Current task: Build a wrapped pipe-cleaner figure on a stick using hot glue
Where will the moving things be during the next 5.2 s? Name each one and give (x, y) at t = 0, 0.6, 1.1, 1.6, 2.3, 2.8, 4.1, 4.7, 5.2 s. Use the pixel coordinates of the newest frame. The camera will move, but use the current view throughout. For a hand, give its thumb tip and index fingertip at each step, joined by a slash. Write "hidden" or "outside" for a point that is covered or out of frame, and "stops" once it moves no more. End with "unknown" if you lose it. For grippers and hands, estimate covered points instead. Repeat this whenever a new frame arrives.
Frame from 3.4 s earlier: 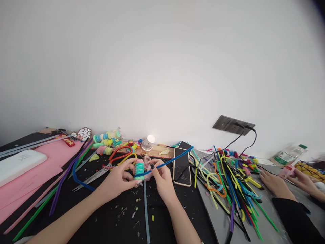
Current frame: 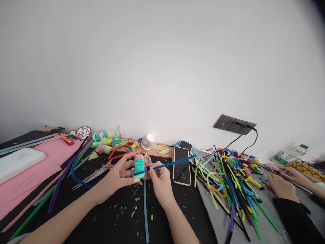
pink and teal wrapped pipe-cleaner figure: (139, 166) (138, 166) (138, 166) (138, 166) (138, 166) (137, 165) (129, 156) (126, 152) (127, 151)
blue pipe cleaner: (167, 165) (167, 166) (166, 166) (167, 167) (170, 171) (170, 175) (96, 137) (87, 174) (90, 174)
left hand: (140, 177)/(138, 155) (140, 173)/(139, 154) (140, 172)/(139, 154) (139, 172)/(139, 154) (139, 172)/(139, 154) (139, 172)/(138, 154) (129, 157)/(128, 151) (128, 156)/(127, 144) (129, 157)/(129, 145)
right hand: (147, 166)/(150, 171) (147, 167)/(149, 171) (147, 167)/(149, 171) (146, 168)/(147, 172) (144, 171)/(145, 172) (143, 172)/(144, 174) (156, 177)/(155, 163) (148, 170)/(146, 172) (146, 171)/(144, 173)

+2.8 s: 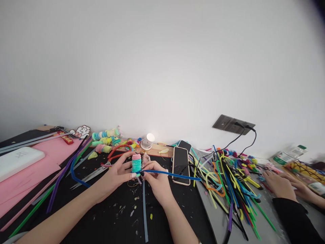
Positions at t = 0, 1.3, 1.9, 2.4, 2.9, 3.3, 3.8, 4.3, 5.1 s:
pink and teal wrapped pipe-cleaner figure: (137, 165) (128, 155) (126, 151) stops
blue pipe cleaner: (170, 174) (95, 136) (86, 173) (89, 173) (86, 170) (82, 175) (90, 177) (89, 173) (91, 179)
pink hot glue gun: (146, 165) (148, 168) (152, 165) stops
left hand: (138, 171)/(137, 153) (128, 156)/(127, 150) (128, 156)/(126, 143) (128, 156)/(128, 145) (128, 159)/(126, 144) (128, 159)/(126, 143) (128, 155)/(127, 143) stops
right hand: (142, 172)/(144, 173) (155, 177)/(155, 163) (147, 170)/(145, 172) (146, 170)/(143, 172) (147, 169)/(143, 162) (148, 168)/(144, 167) (146, 170)/(143, 173) (147, 168)/(144, 162) (148, 168)/(144, 165)

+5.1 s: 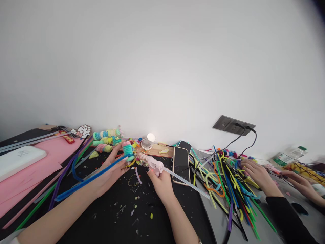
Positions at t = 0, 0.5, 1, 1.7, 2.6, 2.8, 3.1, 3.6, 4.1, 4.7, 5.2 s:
pink and teal wrapped pipe-cleaner figure: (128, 150) (128, 150) (128, 151) (129, 151) (128, 151) (128, 151) (133, 157) (137, 161) (137, 164) stops
blue pipe cleaner: (92, 178) (92, 176) (94, 174) (96, 172) (92, 167) (103, 180) (150, 200) (168, 178) (165, 176) (166, 181) (164, 184)
left hand: (128, 155)/(126, 143) (127, 154)/(129, 145) (128, 155)/(126, 143) (127, 155)/(128, 144) (127, 154)/(129, 145) (128, 155)/(126, 142) (134, 162)/(133, 147) (136, 165)/(135, 149) (134, 168)/(135, 150) (134, 167)/(137, 149) (136, 167)/(139, 151)
right hand: (148, 168)/(144, 165) (147, 169)/(143, 164) (147, 169)/(143, 162) (147, 169)/(143, 161) (151, 168)/(149, 166) (154, 174)/(152, 162) (142, 177)/(146, 166) (150, 166)/(149, 178) (144, 167)/(144, 179) (145, 167)/(142, 175) (147, 168)/(141, 177)

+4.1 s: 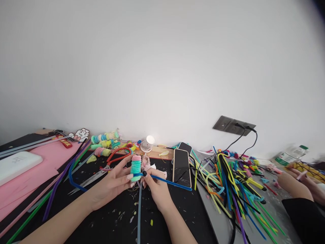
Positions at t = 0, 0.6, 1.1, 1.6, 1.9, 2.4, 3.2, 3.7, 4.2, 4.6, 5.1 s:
pink and teal wrapped pipe-cleaner figure: (136, 168) (138, 167) (138, 168) (137, 168) (136, 168) (136, 167) (136, 167) (130, 159) (127, 156) stops
blue pipe cleaner: (165, 180) (166, 185) (164, 189) (159, 199) (158, 197) (159, 195) (157, 201) (119, 200) (116, 200) (115, 199) (122, 201)
pink hot glue gun: (146, 167) (146, 167) (146, 167) (146, 167) (146, 167) (146, 167) (146, 167) (146, 169) (157, 165) (152, 169) (151, 169)
left hand: (133, 172)/(134, 153) (133, 171)/(136, 152) (134, 171)/(138, 154) (136, 172)/(139, 154) (138, 174)/(138, 155) (137, 174)/(137, 156) (136, 173)/(138, 158) (131, 163)/(129, 148) (128, 160)/(125, 145) stops
right hand: (143, 171)/(143, 183) (144, 171)/(141, 180) (146, 172)/(140, 182) (142, 176)/(140, 184) (141, 176)/(141, 184) (143, 175)/(140, 183) (141, 180)/(134, 184) (154, 179)/(152, 165) (152, 170)/(150, 168) (145, 175)/(144, 175) (145, 175)/(143, 173)

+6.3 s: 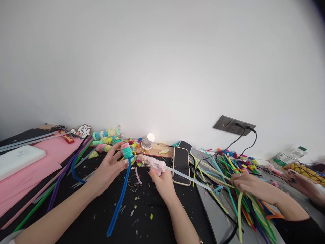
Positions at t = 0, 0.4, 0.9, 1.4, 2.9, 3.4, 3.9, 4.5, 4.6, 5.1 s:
pink and teal wrapped pipe-cleaner figure: (127, 152) (127, 152) (132, 157) (135, 162) (136, 166) stops
blue pipe cleaner: (121, 197) (125, 197) (144, 199) (163, 177) (158, 173) (158, 175) (160, 177) (157, 180) (156, 180) (158, 179)
left hand: (129, 156)/(126, 141) (130, 156)/(126, 142) (133, 163)/(131, 149) (136, 167)/(136, 151) (136, 172)/(138, 152) (135, 171)/(137, 151) (132, 172)/(136, 150) (136, 174)/(137, 149) (137, 175)/(138, 149) (138, 175)/(136, 152)
right hand: (148, 167)/(145, 159) (151, 168)/(150, 166) (143, 177)/(146, 165) (151, 168)/(148, 177) (143, 168)/(142, 178) (144, 168)/(142, 179) (143, 169)/(140, 179) (141, 170)/(136, 180) (141, 170)/(135, 180) (141, 169)/(137, 175)

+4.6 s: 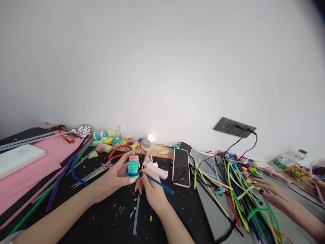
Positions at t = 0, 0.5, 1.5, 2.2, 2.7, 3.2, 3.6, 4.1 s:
pink and teal wrapped pipe-cleaner figure: (133, 167) (134, 167) (136, 167) (142, 164) (147, 161) (140, 165) (139, 165) (136, 164)
blue pipe cleaner: (156, 182) (158, 180) (161, 176) (164, 173) (168, 171) (162, 173) (162, 174) (159, 183)
left hand: (136, 176)/(138, 150) (138, 176)/(136, 153) (137, 176)/(138, 151) (137, 171)/(136, 153) (132, 161)/(132, 158) (139, 171)/(140, 152) (139, 172)/(139, 154) (139, 170)/(137, 155)
right hand: (141, 171)/(135, 181) (141, 170)/(136, 176) (141, 172)/(137, 179) (147, 167)/(141, 173) (151, 164)/(146, 171) (145, 168)/(140, 173) (144, 168)/(142, 170) (145, 172)/(147, 175)

